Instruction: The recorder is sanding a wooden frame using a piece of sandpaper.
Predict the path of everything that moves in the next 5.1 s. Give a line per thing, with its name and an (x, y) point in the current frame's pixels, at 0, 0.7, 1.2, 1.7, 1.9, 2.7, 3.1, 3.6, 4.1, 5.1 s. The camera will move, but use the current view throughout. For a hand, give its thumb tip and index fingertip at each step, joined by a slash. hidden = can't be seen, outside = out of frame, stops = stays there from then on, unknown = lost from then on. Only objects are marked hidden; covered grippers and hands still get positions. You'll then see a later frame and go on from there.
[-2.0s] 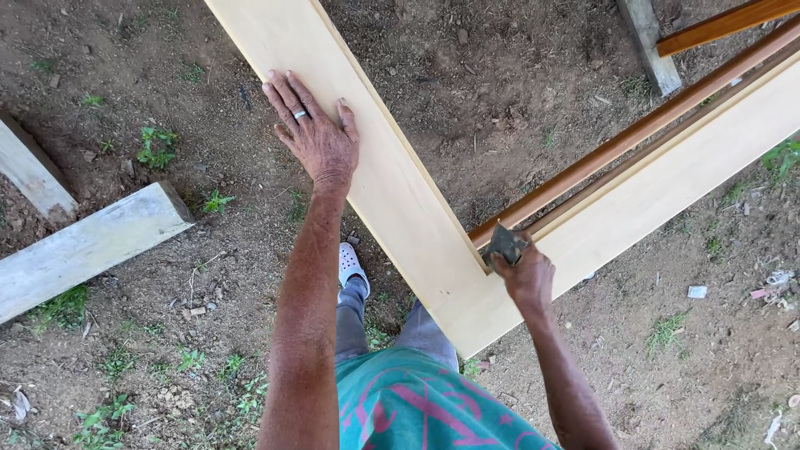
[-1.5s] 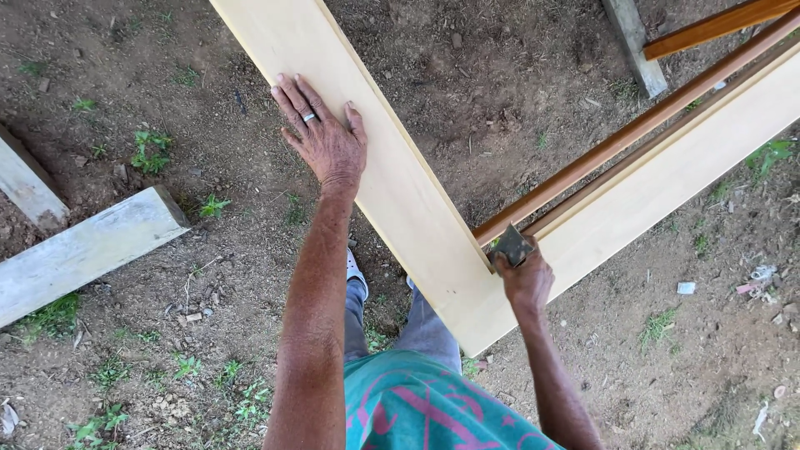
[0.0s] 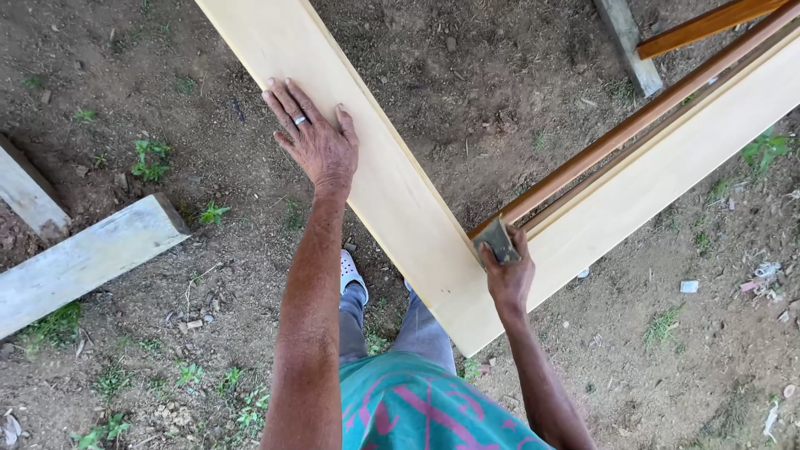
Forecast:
folded gray sandpaper: (496, 241) (498, 268) (437, 178) (495, 262) (465, 212) (496, 251) (451, 174) (491, 276) (446, 212) (480, 265)
left hand: (337, 104)/(287, 80) (339, 102)/(288, 79) (340, 105)/(291, 81) (342, 103)/(292, 78) (345, 102)/(294, 76) (346, 99)/(296, 75) (345, 99)/(296, 74) (350, 98)/(301, 73) stops
right hand: (482, 246)/(502, 229) (487, 266)/(496, 262) (426, 184)/(440, 173) (482, 258)/(489, 255) (454, 213)/(461, 205) (482, 256)/(494, 242) (434, 185)/(454, 166) (484, 271)/(484, 259) (452, 213)/(444, 185) (494, 276)/(487, 247)

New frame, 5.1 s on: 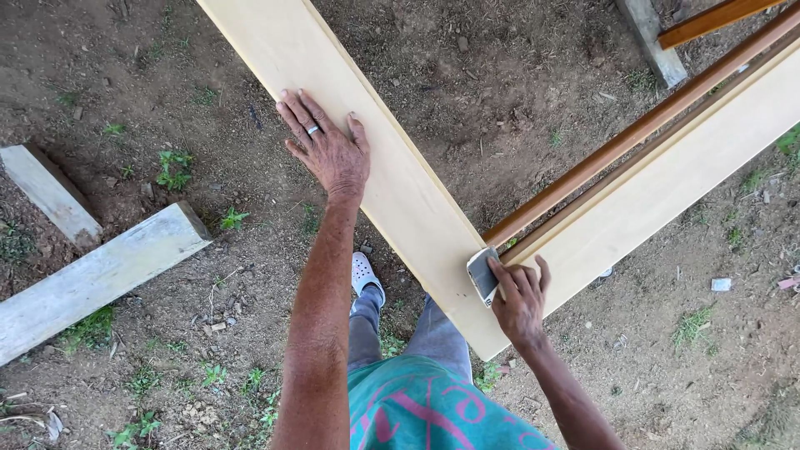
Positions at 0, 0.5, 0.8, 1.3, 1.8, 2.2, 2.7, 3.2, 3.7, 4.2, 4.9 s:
folded gray sandpaper: (484, 274) (433, 199) (403, 157) (495, 272) (422, 174) (413, 189) (398, 177) (315, 66) outside (391, 179) (287, 28)
left hand: (351, 111)/(301, 90) (354, 107)/(304, 86) (356, 108)/(307, 84) (358, 109)/(310, 85) (353, 114)/(308, 88) (376, 132)/(371, 89) (320, 59)/(297, 13) outside outside outside outside
right hand: (500, 284)/(490, 255) (453, 214)/(444, 184) (419, 173)/(416, 142) (493, 274)/(492, 253) (423, 173)/(417, 155) (408, 186)/(409, 170) (397, 172)/(392, 156) (324, 70)/(308, 41) outside (394, 181)/(389, 156) (300, 35)/(279, 4)

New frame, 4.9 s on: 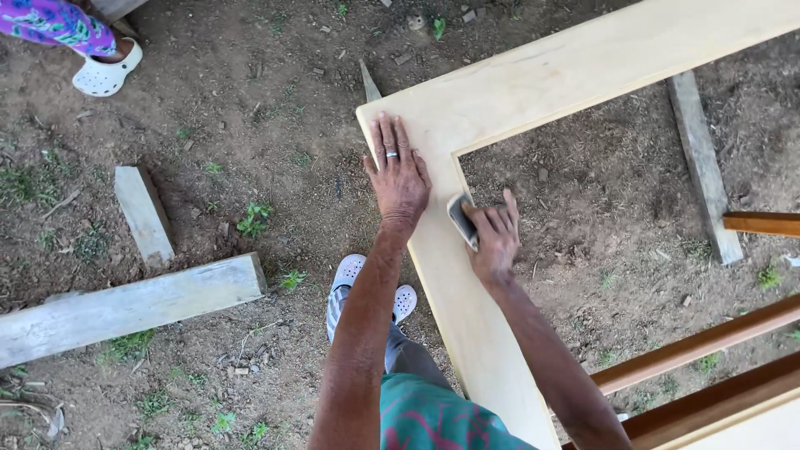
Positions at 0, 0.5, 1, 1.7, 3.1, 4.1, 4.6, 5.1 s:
folded gray sandpaper: (462, 221) (483, 272) (587, 416) (548, 352) (573, 394) (500, 183) (585, 411) (539, 308)
left hand: (414, 153)/(396, 117) (416, 156)/(399, 121) (417, 154)/(401, 121) (417, 156)/(399, 121) (424, 154)/(408, 119) stops
right hand: (470, 226)/(466, 206) (488, 289)/(488, 257) (563, 417)/(567, 405) (536, 354)/(542, 343) (557, 403)/(561, 391) (482, 192)/(491, 181) (559, 419)/(559, 413) (528, 318)/(529, 308)

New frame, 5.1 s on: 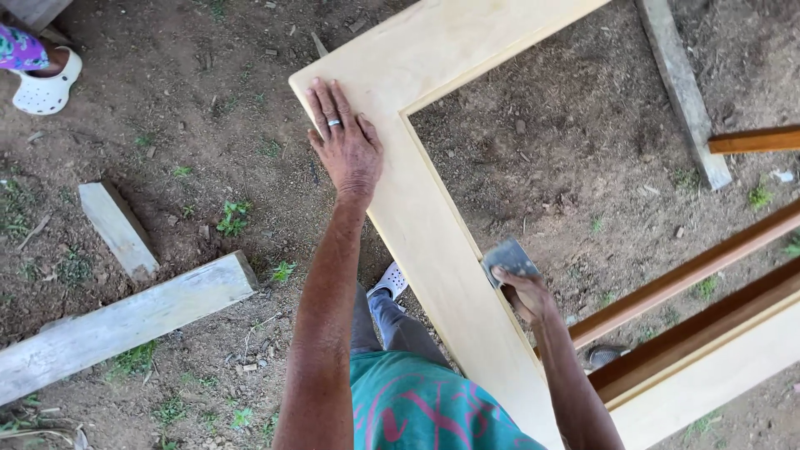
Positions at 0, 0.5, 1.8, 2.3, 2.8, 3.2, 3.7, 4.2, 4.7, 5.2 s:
folded gray sandpaper: (508, 262) (449, 158) (498, 244) (439, 123) (503, 248) (551, 335) (485, 204) (477, 199) (616, 355) (523, 289)
left hand: (360, 116)/(331, 79) (360, 115)/(332, 78) (369, 116)/(342, 78) (367, 115)/(338, 79) (367, 112)/(341, 77) (373, 113)/(347, 78) (375, 116)/(347, 78) (371, 110)/(346, 79) (388, 120)/(361, 85) (411, 118)/(413, 72)
right hand: (497, 275)/(500, 265) (440, 165)/(434, 163) (491, 256)/(490, 243) (423, 133)/(429, 128) (493, 261)/(494, 242) (540, 345)/(538, 323) (468, 220)/(475, 199) (466, 212)/(478, 195) (611, 360)/(620, 350) (518, 308)/(544, 273)

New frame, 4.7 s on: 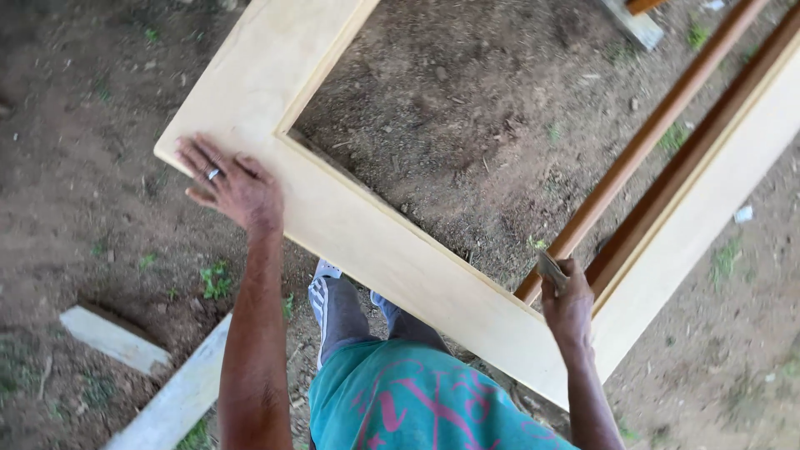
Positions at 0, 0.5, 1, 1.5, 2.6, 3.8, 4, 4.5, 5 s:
folded gray sandpaper: (551, 271) (443, 249) (409, 232) (489, 253) (442, 224) (421, 214) (385, 188) (546, 297) (529, 310)
left hand: (239, 154)/(193, 134) (261, 142)/(237, 99) (305, 156)/(315, 120) (316, 139)/(327, 116) (320, 137)/(330, 114) (320, 136)/(329, 117) (319, 136)/(328, 117) (324, 139)/(330, 121) (541, 303)/(536, 264)
right hand: (548, 277)/(554, 264) (447, 268)/(454, 228) (414, 247)/(424, 204) (488, 257)/(509, 238) (433, 229)/(467, 208) (429, 227)/(440, 195) (390, 206)/(405, 171) (542, 306)/(555, 283) (586, 355)/(599, 354)

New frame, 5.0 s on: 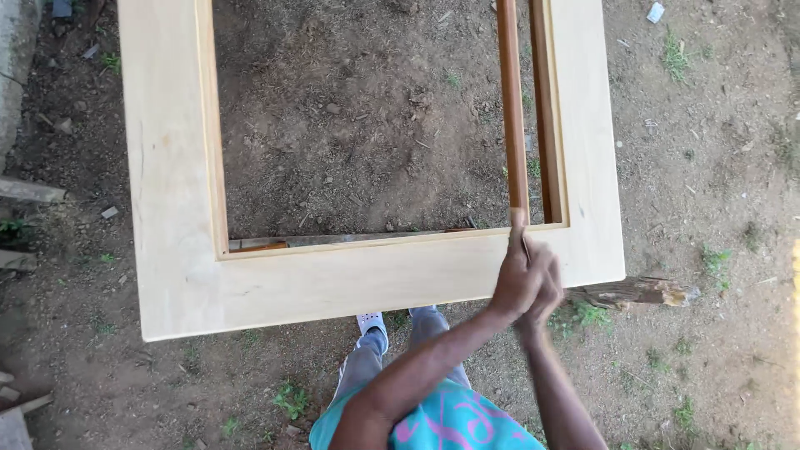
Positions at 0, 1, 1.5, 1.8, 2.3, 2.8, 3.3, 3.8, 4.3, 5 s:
folded gray sandpaper: (526, 251) (591, 291) (623, 296) (640, 309) (414, 261) (537, 229) (344, 263) (532, 252) (335, 280) (443, 254)
left hand: (526, 242)/(501, 211) (579, 274)/(589, 275) (474, 259)/(473, 231) (385, 253)/(374, 231) (362, 278)/(354, 241) (237, 267)/(198, 242) (215, 256)/(165, 243) (214, 252)/(158, 240) (203, 251)/(146, 246) (201, 245)/(144, 246)
right hand: (600, 248)/(609, 239) (586, 302)/(592, 308) (633, 304)/(639, 312) (637, 310)/(644, 315) (425, 279)/(422, 249) (529, 240)/(539, 217) (374, 266)/(352, 235) (528, 266)/(525, 231) (357, 291)/(331, 256) (454, 257)/(443, 230)

